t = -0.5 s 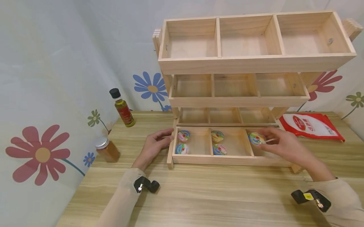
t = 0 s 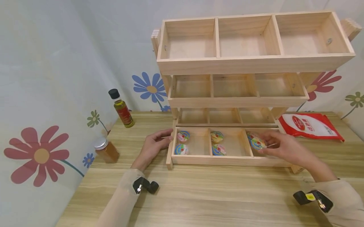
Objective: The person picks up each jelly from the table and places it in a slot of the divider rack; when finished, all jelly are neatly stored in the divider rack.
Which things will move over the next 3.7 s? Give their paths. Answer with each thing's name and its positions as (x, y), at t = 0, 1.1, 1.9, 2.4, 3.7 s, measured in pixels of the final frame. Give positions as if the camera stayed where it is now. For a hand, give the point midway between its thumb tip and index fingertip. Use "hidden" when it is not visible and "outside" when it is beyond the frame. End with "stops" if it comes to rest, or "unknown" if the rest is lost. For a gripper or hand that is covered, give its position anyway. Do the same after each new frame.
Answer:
right hand: (253, 144) (253, 147) (255, 148) (255, 148) (267, 133)

